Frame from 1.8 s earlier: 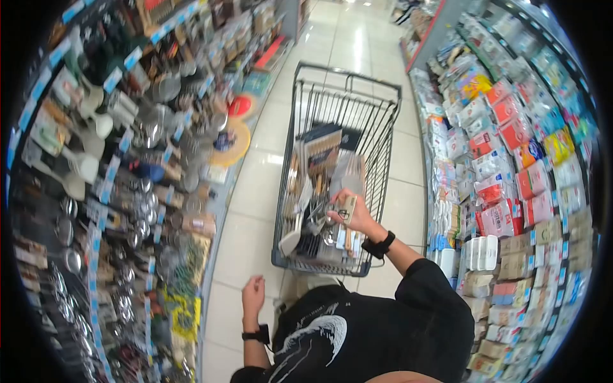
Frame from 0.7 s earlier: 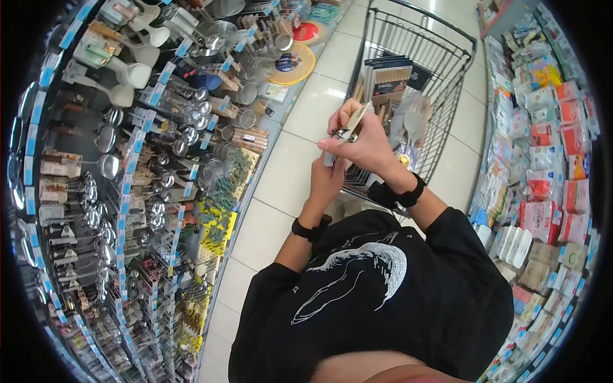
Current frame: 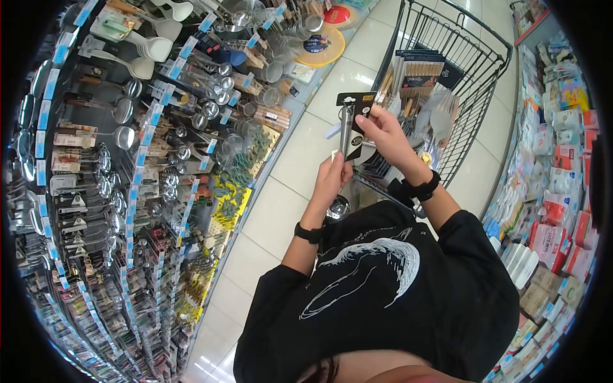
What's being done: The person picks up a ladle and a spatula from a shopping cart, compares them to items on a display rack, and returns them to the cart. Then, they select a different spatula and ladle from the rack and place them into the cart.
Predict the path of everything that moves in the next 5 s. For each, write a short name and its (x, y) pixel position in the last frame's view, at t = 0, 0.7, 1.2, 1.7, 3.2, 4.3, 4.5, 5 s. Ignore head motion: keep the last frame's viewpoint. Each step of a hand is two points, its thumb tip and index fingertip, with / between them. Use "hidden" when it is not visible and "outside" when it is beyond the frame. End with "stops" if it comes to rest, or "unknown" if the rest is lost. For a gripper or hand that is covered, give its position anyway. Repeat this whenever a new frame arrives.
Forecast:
steel ladle with black card: (344, 148) (338, 149) (291, 173) (302, 185) (313, 163) (233, 247) (228, 256) (232, 252)
steel ladle with black card: hidden hidden (370, 143) (366, 151) (420, 144) (232, 220) (226, 227) (238, 239)
left hand: (338, 152)/(345, 173) (330, 152)/(333, 170) (285, 173)/(291, 189) (289, 180)/(297, 191) (302, 161)/(308, 176) (226, 250)/(240, 260) (224, 260)/(237, 269) (226, 255)/(239, 264)
right hand: (357, 118)/(350, 117) (359, 128)/(356, 129) (390, 143)/(391, 139) (370, 150)/(371, 145) (443, 125)/(421, 123) (229, 214)/(235, 219) (224, 223)/(233, 228) (225, 223)/(239, 232)

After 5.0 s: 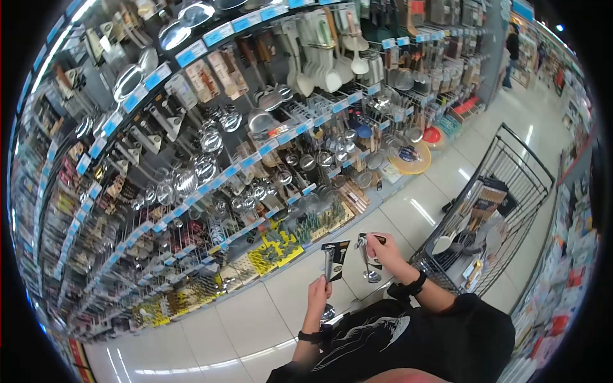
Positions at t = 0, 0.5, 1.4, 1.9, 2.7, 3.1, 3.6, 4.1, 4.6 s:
steel ladle with black card: (329, 276) (342, 270) (327, 264) (260, 264) (280, 255) (280, 258) (275, 252) (233, 239) (182, 251)
steel ladle with black card: (368, 257) (362, 250) (341, 243) (325, 203) (265, 215) (262, 224) (248, 219) (197, 211) (149, 204)
left hand: (321, 276)/(326, 290) (336, 266)/(340, 282) (333, 265)/(329, 257) (269, 264)/(264, 260) (300, 257)/(282, 245) (296, 265)/(285, 246) (284, 262)/(276, 253) (237, 254)/(231, 245) (189, 250)/(181, 244)
right hand: (367, 237)/(370, 252) (367, 246)/(363, 249) (338, 232)/(336, 227) (337, 143)/(338, 170) (263, 153)/(271, 179) (256, 152)/(262, 180) (229, 181)/(226, 180) (186, 206)/(185, 204) (140, 199)/(141, 195)

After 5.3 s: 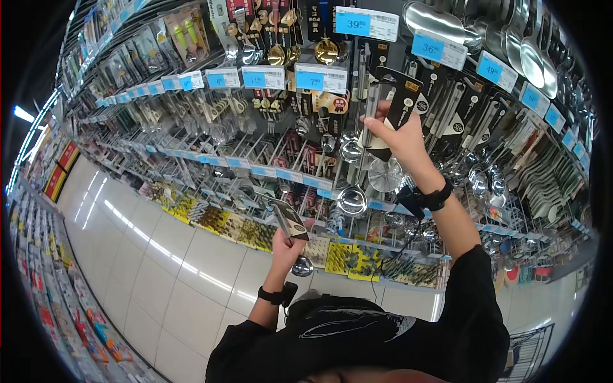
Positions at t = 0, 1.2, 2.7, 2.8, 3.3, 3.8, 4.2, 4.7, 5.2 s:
steel ladle with black card: (295, 233) (268, 216) (263, 221) (266, 220) (318, 186) (361, 155) (359, 133) (364, 124) (362, 115)
steel ladle with black card: (369, 139) (336, 107) (352, 97) (350, 95) (350, 95) (350, 95) (350, 95) hidden hidden
left hand: (304, 237)/(302, 224) (275, 221)/(273, 211) (270, 224)/(268, 214) (273, 224)/(272, 214) (314, 207)/(320, 189) (329, 216)/(338, 202) (332, 194)/(337, 194) (339, 196)/(342, 195) (345, 186)/(344, 175)
right hand: (367, 122)/(371, 112) (354, 93)/(360, 91) (360, 86)/(373, 77) (363, 93)/(380, 78) (331, 155)/(328, 142) (377, 102)/(371, 97) (365, 71)/(372, 68) (367, 62)/(376, 57) (368, 58)/(389, 53)

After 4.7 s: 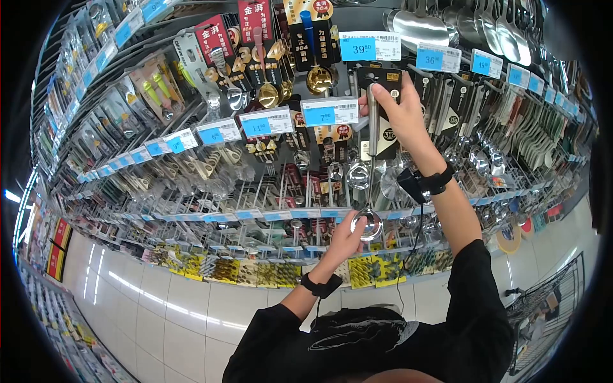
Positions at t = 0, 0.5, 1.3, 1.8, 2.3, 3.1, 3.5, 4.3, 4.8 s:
steel ladle with black card: (374, 146) (365, 135) (365, 134) (365, 134) (365, 134) hidden hidden hidden hidden
left hand: (365, 220)/(365, 217) (366, 208)/(360, 197) (377, 202)/(350, 187) (383, 247)/(373, 226) (468, 286)/(468, 273) (526, 329)/(527, 326) (538, 326)/(539, 324) (529, 329)/(526, 326) (532, 330)/(530, 327)
right hand: (374, 86)/(377, 77) (362, 78)/(378, 67) (358, 91)/(392, 63) (407, 202)/(429, 171) (487, 356)/(494, 352) (517, 364)/(519, 361) (540, 339)/(539, 337) (525, 332)/(525, 332) (522, 334)/(521, 335)

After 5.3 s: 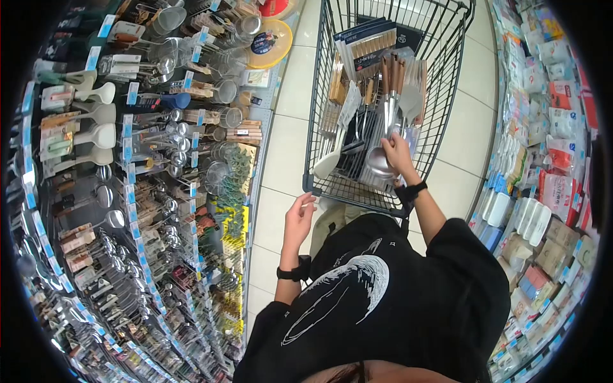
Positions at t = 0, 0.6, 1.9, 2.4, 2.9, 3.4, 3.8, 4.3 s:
wooden-handled steel spatula: (391, 113) (239, 251) (224, 322) (226, 330) (225, 327) (189, 313) (177, 307) (134, 277)
wooden-handled steel spatula: (395, 113) (251, 237) (228, 313) (230, 320) (233, 321) (228, 323) (225, 323) (211, 306)
wooden-handled steel ladle: (386, 117) (248, 240) (229, 314) (231, 322) (234, 323) (229, 325) (227, 325) (213, 308)
left hand: (311, 204)/(311, 194) (213, 244)/(238, 215) (211, 321)/(218, 311) (214, 331)/(221, 317) (213, 327)/(219, 317) (214, 328)/(221, 322) (213, 328)/(219, 321) (200, 311)/(205, 303)
right hand: (382, 140)/(391, 145) (291, 258)/(297, 254) (255, 308)/(252, 304) (252, 317)/(245, 311) (247, 313)/(244, 311) (211, 305)/(215, 304) (190, 294)/(193, 294) (151, 265)/(156, 267)

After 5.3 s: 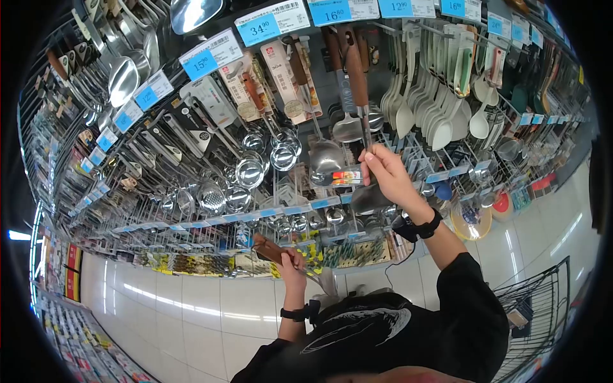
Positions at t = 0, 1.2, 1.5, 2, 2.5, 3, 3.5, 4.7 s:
wooden-handled steel spatula: (364, 120) (342, 92) (338, 101) stops
wooden-handled steel spatula: (297, 262) (298, 259) (302, 255) (339, 231) (330, 211) (329, 241) (359, 133) (349, 96)
wooden-handled steel ladle: (294, 266) (295, 263) (298, 258) (322, 225) (304, 227) (274, 238) (280, 249) (283, 253)
left hand: (283, 252)/(291, 254) (285, 249)/(295, 251) (295, 250)/(304, 247) (312, 219)/(329, 214) (283, 223)/(304, 225) (251, 233)/(270, 234) (270, 245)/(282, 247) (272, 247)/(284, 251)
right hand: (369, 155)/(363, 162) (345, 103)/(341, 106) (356, 118)/(357, 110) (333, 235)/(342, 226) (335, 208)/(331, 200) (330, 237)/(326, 230) (351, 105)/(352, 110) (333, 55)/(343, 63)

